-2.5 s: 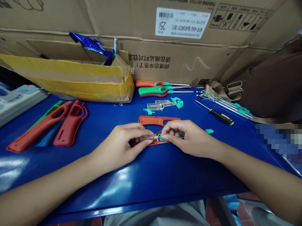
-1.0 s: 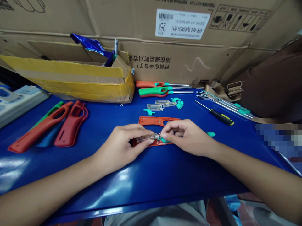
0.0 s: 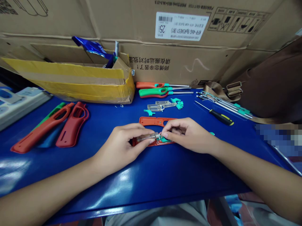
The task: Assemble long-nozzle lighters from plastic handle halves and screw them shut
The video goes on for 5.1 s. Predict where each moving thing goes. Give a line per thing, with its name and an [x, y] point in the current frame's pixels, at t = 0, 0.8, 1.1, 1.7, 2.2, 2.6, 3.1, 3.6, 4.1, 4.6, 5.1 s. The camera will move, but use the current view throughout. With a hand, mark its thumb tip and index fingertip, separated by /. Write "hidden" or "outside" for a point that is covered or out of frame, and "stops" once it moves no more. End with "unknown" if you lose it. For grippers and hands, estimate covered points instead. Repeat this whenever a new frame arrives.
left hand: [154, 139]/[157, 136] [154, 140]/[158, 136] [151, 142]/[157, 139] [150, 143]/[153, 140] [151, 144]/[152, 143] [150, 142]/[154, 142] [152, 142]/[156, 138] [151, 146]/[161, 142] [141, 142]/[143, 142] [138, 143]/[135, 143] [143, 132]/[153, 120]
right hand: [162, 135]/[163, 138] [161, 135]/[161, 138] [164, 142]/[157, 132] [166, 145]/[156, 137] [166, 143]/[155, 136] [169, 141]/[156, 136] [173, 136]/[165, 134] [173, 139]/[171, 140] [173, 130]/[170, 128] [170, 127]/[169, 127] [170, 123]/[171, 125]

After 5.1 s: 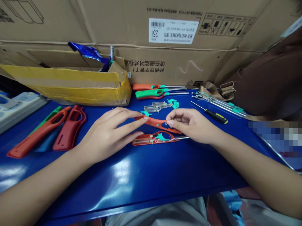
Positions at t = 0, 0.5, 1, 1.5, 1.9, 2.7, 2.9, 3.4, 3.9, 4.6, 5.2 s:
orange lighter body with metal nozzle: [155, 139] [154, 141] [153, 141] [153, 140] [153, 141] [152, 141] [151, 137] [151, 131] [150, 133] [150, 149] [150, 138]
orange handle cover half: [157, 124] [154, 135] [152, 137] [151, 137] [152, 139] [151, 139] [150, 136] [151, 128] [149, 131] [148, 147] [150, 135]
left hand: [139, 133]/[148, 121] [144, 144]/[146, 133] [143, 145]/[146, 138] [142, 145]/[146, 138] [142, 145]/[144, 140] [149, 147]/[150, 143] [146, 142]/[148, 140] [141, 137]/[142, 135] [150, 140]/[154, 129] [153, 156]/[155, 151] [146, 147]/[147, 142]
right hand: [165, 124]/[167, 125] [162, 139]/[160, 130] [161, 143]/[158, 135] [161, 143]/[159, 134] [161, 145]/[159, 136] [159, 142]/[158, 139] [159, 140]/[159, 136] [167, 132]/[173, 131] [164, 137]/[157, 128] [158, 151]/[157, 149] [169, 138]/[176, 140]

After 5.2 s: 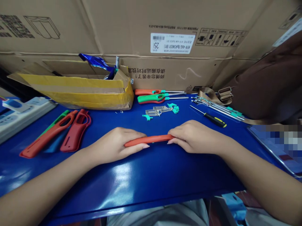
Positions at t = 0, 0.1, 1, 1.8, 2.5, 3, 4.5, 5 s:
orange lighter body with metal nozzle: [151, 140] [152, 139] [138, 125] [147, 133] [144, 137] [146, 140] [149, 135] [150, 130]
orange handle cover half: [151, 137] [152, 137] [138, 123] [147, 131] [144, 135] [145, 138] [148, 135] hidden
teal nozzle collar: hidden hidden [183, 116] [166, 130] [166, 134] [166, 136] [170, 129] [176, 125]
left hand: [147, 148]/[148, 144] [147, 148]/[150, 143] [138, 130]/[135, 131] [143, 139]/[145, 134] [146, 144]/[146, 139] unknown
right hand: [169, 141]/[176, 143] [168, 141]/[175, 142] [181, 121]/[179, 116] [164, 135]/[160, 129] [164, 137]/[164, 135] [165, 138]/[165, 138] [169, 132]/[174, 134] [169, 130]/[169, 128]

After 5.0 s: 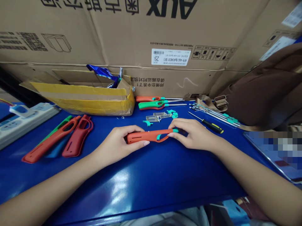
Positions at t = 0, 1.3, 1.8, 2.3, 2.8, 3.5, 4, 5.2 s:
orange lighter body with metal nozzle: [151, 136] [157, 143] [159, 142] [160, 144] [162, 144] [158, 146] [158, 148] [164, 146]
teal nozzle collar: [175, 131] hidden hidden hidden [184, 139] hidden hidden hidden
black and yellow screwdriver: [210, 125] [210, 125] [210, 125] [210, 125] [206, 122] [147, 123] [133, 123] [170, 121]
left hand: [149, 143]/[147, 137] [151, 137]/[148, 148] [150, 135]/[151, 148] [152, 153]/[155, 142] [148, 151]/[152, 141] [150, 155]/[153, 144] [150, 157]/[152, 146] [150, 142]/[152, 133]
right hand: [169, 135]/[169, 134] [166, 141]/[168, 145] [166, 139]/[171, 145] [164, 139]/[168, 140] [207, 127]/[208, 125] [156, 126]/[153, 123] [142, 123]/[141, 122] [175, 111]/[175, 120]

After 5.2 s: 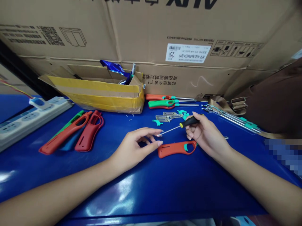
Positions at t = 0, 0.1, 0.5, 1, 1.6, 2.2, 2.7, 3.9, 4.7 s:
black and yellow screwdriver: [188, 122] [187, 124] [187, 124] [192, 122] [197, 127] [195, 128] [198, 134] [202, 130] [187, 133]
tiny metal screw: [158, 136] [158, 138] [159, 139] [160, 138] [161, 142] [161, 143] [161, 144] [163, 146] [160, 157]
left hand: [162, 143]/[163, 133] [162, 143]/[163, 136] [162, 142]/[163, 139] [160, 140]/[161, 139] [161, 143]/[162, 143] [161, 144]/[162, 145] [161, 144]/[162, 146] [167, 162]/[169, 138] [165, 167]/[169, 152]
right hand: [191, 112]/[190, 121] [189, 113]/[188, 121] [190, 114]/[189, 122] [196, 112]/[194, 120] [202, 115]/[198, 122] [201, 116]/[197, 123] [206, 130]/[197, 125] [209, 122]/[199, 122] [182, 123]/[191, 105]

